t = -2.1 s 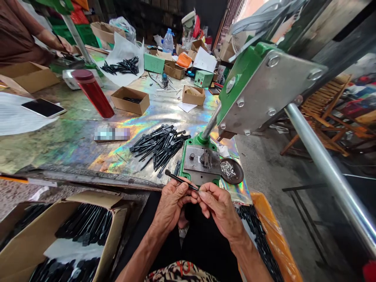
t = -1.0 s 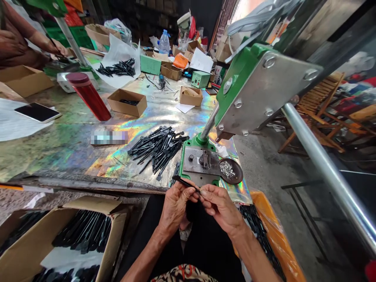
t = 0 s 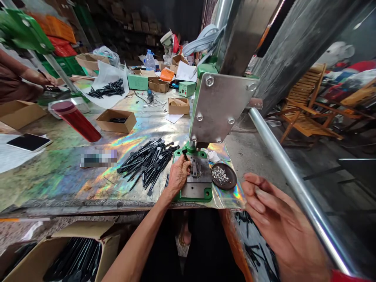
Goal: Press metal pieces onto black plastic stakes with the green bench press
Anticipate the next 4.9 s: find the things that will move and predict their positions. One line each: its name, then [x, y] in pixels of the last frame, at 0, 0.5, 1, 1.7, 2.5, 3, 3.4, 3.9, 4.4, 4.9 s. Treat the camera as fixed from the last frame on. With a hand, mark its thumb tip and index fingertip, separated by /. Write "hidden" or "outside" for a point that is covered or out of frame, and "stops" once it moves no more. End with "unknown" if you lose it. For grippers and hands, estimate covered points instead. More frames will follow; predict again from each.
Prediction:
steel press lever with red grip: [298, 192] [298, 191] [271, 187] [245, 175] [255, 185] [256, 181] [269, 179] [301, 187] stops
black plastic stake: [186, 159] [191, 159] [195, 159] [195, 159] [197, 160] [196, 157] [164, 171] hidden hidden hidden
left hand: [190, 162]/[191, 164] [191, 164]/[194, 166] [192, 165]/[198, 163] [191, 165]/[197, 162] [191, 167]/[196, 164] [192, 166]/[195, 163] [164, 175]/[165, 175] [161, 191]/[161, 187] [150, 189]/[152, 187] [152, 187]/[153, 188]
right hand: [257, 193]/[251, 178] [301, 196]/[276, 183] [278, 220]/[258, 194] [231, 189]/[233, 186] [236, 197]/[239, 191] [240, 200]/[243, 193] [257, 214]/[254, 196] unknown

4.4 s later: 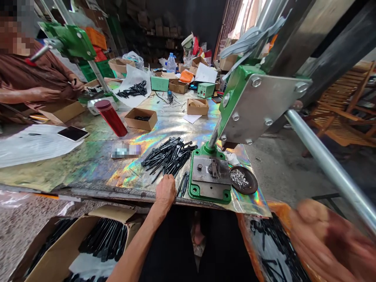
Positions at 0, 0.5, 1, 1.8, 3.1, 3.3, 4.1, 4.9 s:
black plastic stake: hidden [165, 173] [168, 174] [170, 181] [210, 206] [210, 209] [208, 199] [205, 170]
left hand: [169, 183]/[171, 182] [172, 182]/[172, 183] [176, 178]/[174, 175] [178, 180]/[177, 178] [211, 216]/[213, 217] [212, 220]/[213, 220] [210, 201]/[215, 197] [208, 173]/[209, 175]
right hand: [344, 210]/[290, 215] [246, 182]/[243, 180] [240, 179]/[237, 179] [242, 176]/[242, 179] [218, 187]/[216, 189] [218, 192]/[218, 195] [217, 193]/[218, 195] [216, 180]/[211, 172]

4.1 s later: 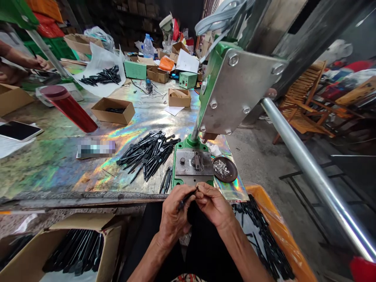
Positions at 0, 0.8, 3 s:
steel press lever with red grip: [314, 177] [314, 177] [265, 169]
black plastic stake: [190, 193] [186, 165] [198, 151]
left hand: [192, 196]/[197, 191] [190, 167]/[191, 169] [194, 158]/[200, 157]
right hand: [198, 187]/[200, 188] [197, 174]/[193, 165] [250, 194]/[247, 194]

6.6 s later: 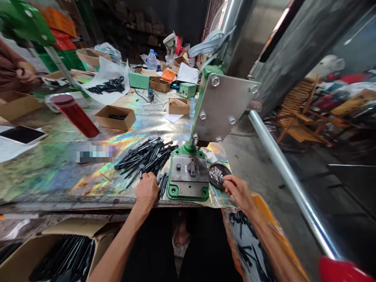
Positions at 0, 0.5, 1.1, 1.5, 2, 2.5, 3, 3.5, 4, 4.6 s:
black plastic stake: [142, 175] [142, 176] [145, 177] [147, 180] [136, 181] [139, 189] [157, 193] [159, 192] [161, 191] [173, 183]
left hand: [154, 180]/[152, 179] [155, 180]/[153, 181] [152, 181]/[149, 184] [153, 183]/[153, 183] [146, 180]/[142, 181] [149, 187]/[148, 189] [164, 190]/[162, 193] [168, 191]/[166, 192] [172, 191]/[171, 193] [183, 185]/[183, 185]
right hand: [225, 180]/[221, 180] [220, 179]/[217, 179] [220, 177]/[220, 180] [220, 175]/[222, 178] [219, 178]/[221, 177] [188, 189]/[189, 188] [175, 198]/[175, 196] [177, 201]/[179, 197] [179, 198]/[182, 194] [188, 189]/[191, 187]

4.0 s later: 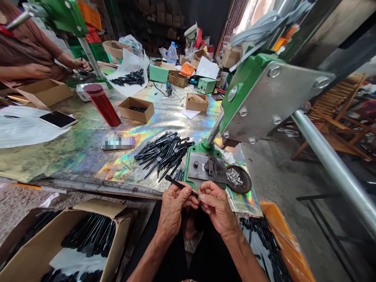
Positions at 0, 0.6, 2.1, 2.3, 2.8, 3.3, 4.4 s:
steel press lever with red grip: [338, 171] [338, 171] [338, 171] [338, 171] [322, 182] [310, 190] [280, 178]
black plastic stake: [181, 186] [194, 179] [206, 155] [206, 155] [210, 155] [214, 156] [217, 156]
left hand: [193, 188]/[190, 189] [205, 183]/[203, 182] [209, 159]/[210, 161] [210, 160]/[211, 162] [210, 161]/[211, 163] [211, 162]/[214, 161] [212, 162]/[215, 161]
right hand: [200, 195]/[203, 192] [209, 187]/[211, 185] [314, 212]/[305, 194] [341, 217]/[324, 200] unknown

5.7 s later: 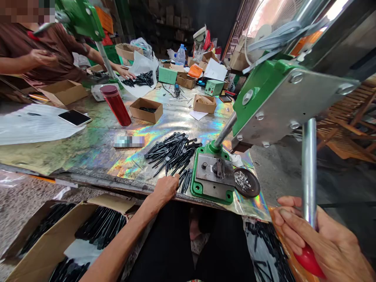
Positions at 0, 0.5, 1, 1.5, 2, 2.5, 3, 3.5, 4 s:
steel press lever with red grip: [309, 190] [314, 193] [342, 200] outside stops
black plastic stake: hidden hidden hidden [170, 167] [165, 174] [174, 186] [182, 188] [191, 186] [188, 189]
left hand: [176, 183]/[176, 181] [178, 175]/[178, 171] [178, 169]/[177, 171] [175, 169]/[175, 172] [168, 186]/[167, 175] [191, 198]/[184, 195] [201, 197]/[195, 193] [208, 190]/[204, 191] [203, 191]/[199, 192]
right hand: [283, 209]/[279, 201] [291, 217]/[285, 207] [316, 230]/[304, 217] [355, 210]/[307, 208] [243, 183]/[240, 182] [243, 181]/[240, 182] [245, 179]/[245, 182] [229, 189]/[228, 191] [212, 199]/[209, 198]

